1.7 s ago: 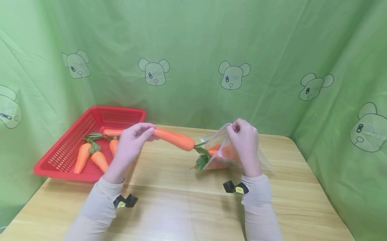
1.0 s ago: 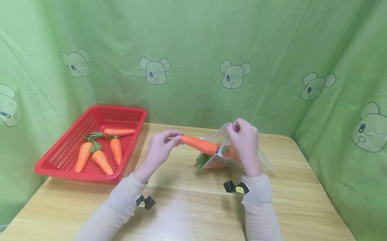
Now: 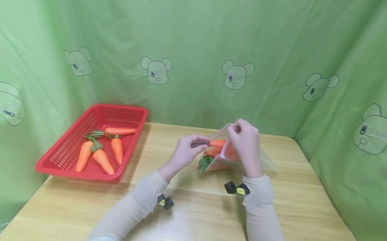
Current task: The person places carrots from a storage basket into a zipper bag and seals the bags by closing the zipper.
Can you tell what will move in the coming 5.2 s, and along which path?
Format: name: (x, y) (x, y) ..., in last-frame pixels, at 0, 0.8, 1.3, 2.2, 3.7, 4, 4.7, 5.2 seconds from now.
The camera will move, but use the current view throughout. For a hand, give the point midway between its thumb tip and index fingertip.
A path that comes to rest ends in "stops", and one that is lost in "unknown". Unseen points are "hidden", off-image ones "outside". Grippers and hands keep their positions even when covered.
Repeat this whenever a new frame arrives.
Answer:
left hand: (218, 143) (204, 142) (183, 140) (134, 137) (128, 112) (126, 116) (119, 128) unknown

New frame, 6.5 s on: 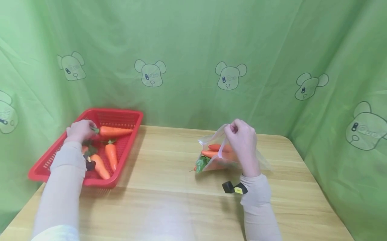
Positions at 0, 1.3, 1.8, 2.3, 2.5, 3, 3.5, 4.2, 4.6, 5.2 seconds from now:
orange carrot with green stalks: (114, 131) (104, 118) (110, 114) (126, 121) (135, 125) (159, 137) (175, 147) (186, 144) (197, 145) (210, 147)
left hand: (108, 131) (97, 116) (101, 115) (116, 121) (124, 124) (148, 134) (165, 142) (177, 140) (189, 140) (199, 140)

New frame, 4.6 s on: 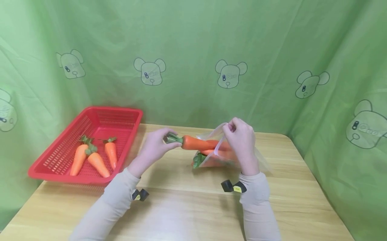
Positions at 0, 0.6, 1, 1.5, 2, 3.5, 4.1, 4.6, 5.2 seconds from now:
orange carrot with green stalks: (197, 144) (209, 146) (216, 147) (225, 149) (230, 150) stops
left hand: (189, 139) (199, 139) (207, 142) (209, 143) (193, 142) (116, 142) (113, 150) (114, 155) (115, 157)

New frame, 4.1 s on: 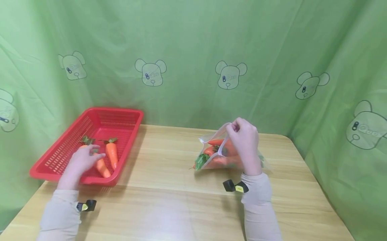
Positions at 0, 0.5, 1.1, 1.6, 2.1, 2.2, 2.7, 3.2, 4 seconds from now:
thick orange carrot with leaves: (102, 166) (102, 166) (103, 166) (102, 161) (98, 155) (96, 153) (91, 142) (95, 131) (116, 120)
left hand: (114, 150) (114, 156) (116, 157) (116, 150) (110, 143) (108, 140) (98, 130) (97, 118) (116, 108)

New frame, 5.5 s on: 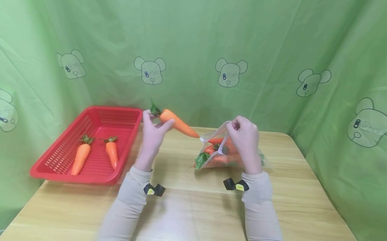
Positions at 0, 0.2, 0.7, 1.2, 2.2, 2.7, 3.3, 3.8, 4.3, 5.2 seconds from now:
thick orange carrot with leaves: (178, 123) (188, 126) (206, 135) (218, 146) (223, 148) stops
left hand: (176, 116) (186, 119) (202, 131) (213, 141) (201, 136) (184, 132) (164, 123) (148, 114) (138, 113) (129, 130)

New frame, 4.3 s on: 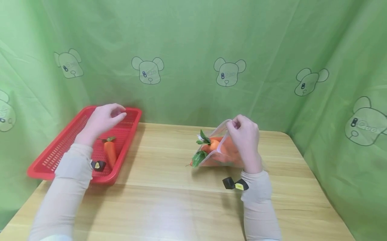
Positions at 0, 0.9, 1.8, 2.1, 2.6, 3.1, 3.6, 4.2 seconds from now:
curved orange carrot with leaves: (110, 153) (110, 153) (108, 155) (107, 153) (108, 146) (105, 138) (103, 128) (106, 115)
left hand: (136, 112) (127, 130) (124, 142) (122, 140) (120, 131) (113, 121) (109, 111) (109, 98)

